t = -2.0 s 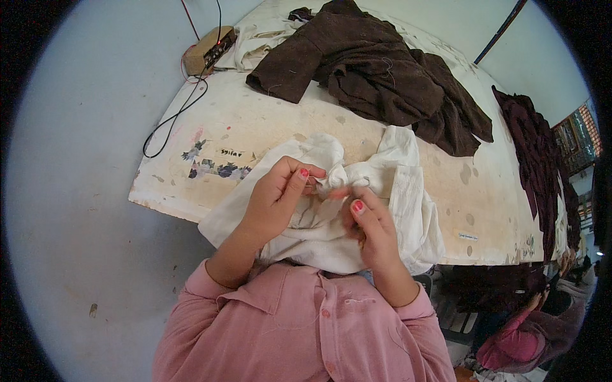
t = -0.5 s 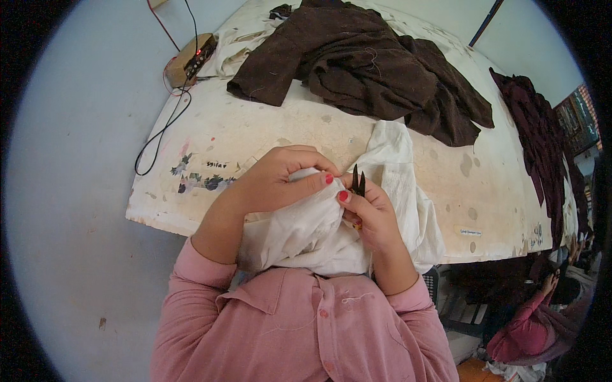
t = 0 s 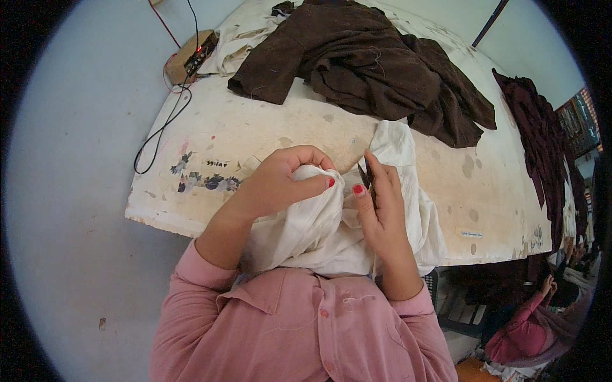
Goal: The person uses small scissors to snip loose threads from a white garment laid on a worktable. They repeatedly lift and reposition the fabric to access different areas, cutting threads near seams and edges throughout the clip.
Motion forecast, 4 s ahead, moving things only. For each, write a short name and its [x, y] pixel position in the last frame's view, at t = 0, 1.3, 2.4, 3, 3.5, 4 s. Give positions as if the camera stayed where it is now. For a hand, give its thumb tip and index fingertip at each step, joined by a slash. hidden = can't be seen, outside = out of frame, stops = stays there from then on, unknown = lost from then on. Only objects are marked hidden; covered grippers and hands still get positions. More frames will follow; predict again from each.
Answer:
white garment: [325, 220] [326, 219] [337, 216] [335, 215] [333, 215] [333, 219]
small black thread scissors: [367, 179] [367, 174] [395, 182] [400, 201] [391, 189] [367, 198]
left hand: [328, 183]/[330, 174] [301, 196]/[318, 138] [324, 171]/[328, 158] [324, 166]/[322, 157] [324, 170]/[326, 144] [331, 196]/[330, 166]
right hand: [356, 184]/[364, 154] [334, 182]/[337, 173] [366, 178]/[366, 174] [362, 205]/[369, 191] [362, 195]/[362, 188] [367, 206]/[369, 176]

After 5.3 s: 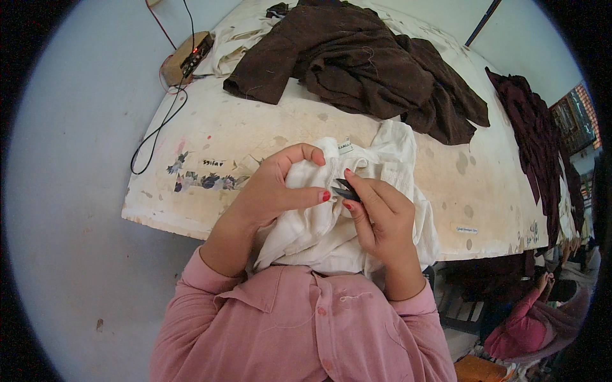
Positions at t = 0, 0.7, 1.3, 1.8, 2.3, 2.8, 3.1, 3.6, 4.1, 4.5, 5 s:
white garment: [327, 218] [325, 221] [313, 201] [307, 221] [308, 221] [312, 214] [313, 214] [314, 213] [312, 213] [313, 214] [307, 216]
small black thread scissors: [349, 192] [348, 189] [407, 179] [300, 193] [334, 188] [329, 190] [324, 194] [325, 196] [347, 186] [341, 181] [314, 192]
left hand: [325, 199]/[322, 163] [326, 202]/[327, 172] [259, 131]/[261, 101] [261, 189]/[263, 179] [308, 190]/[307, 179] [303, 170]/[300, 174] [307, 180]/[305, 173] [309, 170]/[305, 167] [296, 197]/[302, 186] [294, 174]/[294, 176] [300, 171]/[297, 171]
right hand: [348, 201]/[349, 172] [347, 202]/[347, 175] [389, 191]/[413, 156] [288, 204]/[291, 188] [309, 203]/[316, 190] [329, 202]/[316, 183] [328, 204]/[315, 190] [325, 206]/[316, 196] [330, 202]/[323, 184] [331, 192]/[325, 179] [317, 204]/[315, 180]

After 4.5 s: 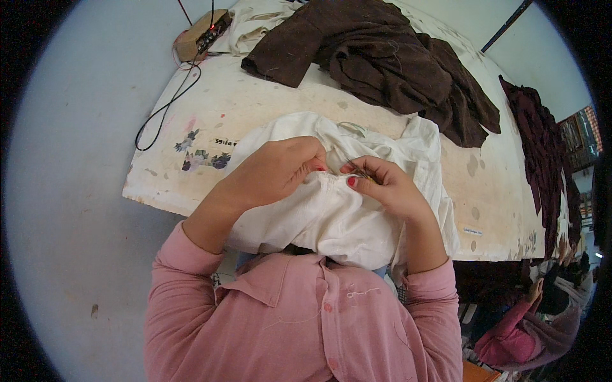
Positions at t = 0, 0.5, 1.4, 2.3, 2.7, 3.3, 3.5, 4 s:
white garment: [330, 202] [325, 205] [329, 205] [325, 209] [322, 207] [328, 200] [319, 208] [334, 205]
small black thread scissors: [360, 172] [335, 180] [362, 186] [352, 184] [345, 195] [369, 185] [334, 191] [364, 175]
left hand: [315, 160]/[314, 162] [322, 158]/[317, 157] [317, 173]/[316, 173] [313, 166]/[314, 160] [316, 167]/[321, 151] [319, 166]/[316, 150] [320, 165]/[318, 152] [321, 187]/[328, 171]
right hand: [350, 181]/[343, 168] [337, 193]/[337, 168] [344, 193]/[344, 179] [337, 195]/[338, 181] [335, 196]/[332, 177] [344, 187]/[344, 171] [330, 189]/[326, 177] [340, 183]/[340, 175]

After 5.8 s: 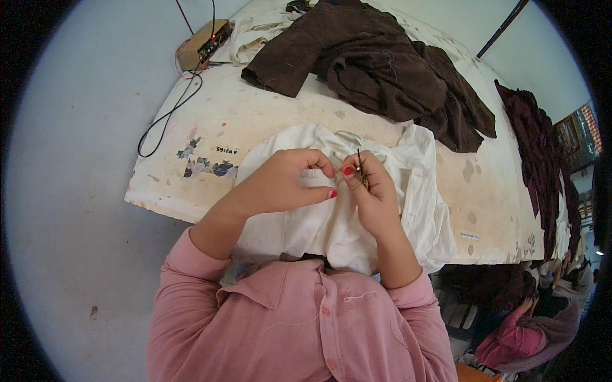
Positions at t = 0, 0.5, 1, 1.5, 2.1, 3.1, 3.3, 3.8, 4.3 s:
white garment: [335, 210] [335, 204] [333, 206] [322, 208] [330, 207] [331, 203] [330, 199] [326, 183] [321, 202]
small black thread scissors: [362, 172] [355, 184] [366, 192] [339, 189] [349, 191] [362, 182] [367, 184] [332, 216] [359, 185]
left hand: [324, 188]/[328, 176] [317, 169]/[319, 168] [305, 194]/[312, 172] [314, 183]/[313, 166] [313, 177]/[315, 164] [317, 184]/[317, 170] [290, 185]/[289, 168] [295, 138]/[299, 131] [293, 130]/[300, 123]
right hand: [343, 169]/[343, 169] [355, 192]/[354, 165] [346, 195]/[346, 171] [330, 192]/[329, 178] [349, 200]/[348, 170] [344, 188]/[350, 156] [351, 192]/[358, 167] [324, 224]/[322, 203] [333, 183]/[342, 159]

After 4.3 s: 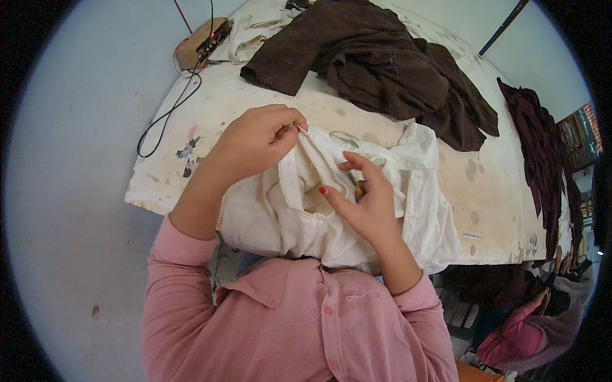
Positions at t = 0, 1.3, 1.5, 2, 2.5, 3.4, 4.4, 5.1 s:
white garment: [320, 205] [312, 180] [326, 207] [359, 187] [347, 210] [347, 204] stops
small black thread scissors: [359, 188] [398, 197] [428, 182] [499, 159] [400, 187] [413, 190] [389, 168] [409, 165]
left hand: [291, 132]/[299, 125] [233, 92]/[245, 81] [339, 176]/[357, 165] [333, 202]/[332, 180] [369, 190]/[372, 174] [380, 166]/[372, 169] [377, 160]/[373, 163] [375, 153]/[372, 162]
right hand: [333, 186]/[342, 162] [385, 204]/[403, 173] [409, 188]/[416, 162] [468, 164]/[487, 145] [381, 189]/[388, 156] [391, 186]/[401, 159] [395, 178]/[382, 168] [393, 182]/[382, 172]

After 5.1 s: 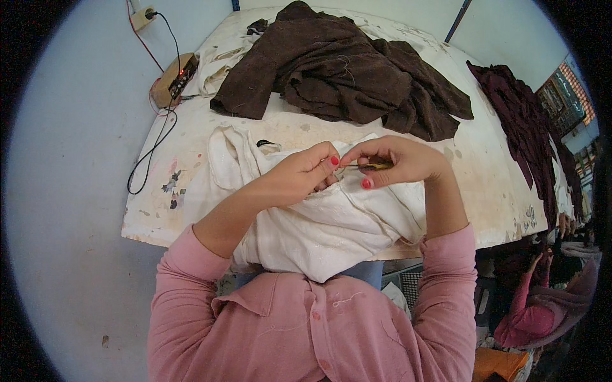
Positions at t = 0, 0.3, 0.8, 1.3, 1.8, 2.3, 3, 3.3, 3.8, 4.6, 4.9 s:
small black thread scissors: [371, 165] [377, 186] [365, 215] [350, 243] [354, 243] [391, 211] [401, 194] [367, 192] [358, 186] [369, 195] [381, 186]
left hand: [336, 160]/[336, 169] [285, 106]/[281, 105] [312, 156]/[313, 145] [332, 142]/[334, 137] [296, 88]/[298, 76] [341, 148]/[344, 133] [344, 148]/[337, 154] [343, 141]/[342, 147] [333, 154]/[338, 149] [332, 158]/[341, 156] [350, 184]/[355, 172]
right hand: [357, 185]/[347, 177] [361, 210]/[363, 202] [363, 225]/[358, 205] [351, 251]/[343, 230] [352, 248]/[349, 232] [361, 208]/[368, 183] [383, 190]/[386, 174] [350, 188]/[363, 163] [351, 184]/[352, 164] [356, 190]/[365, 174] [358, 186]/[360, 179]

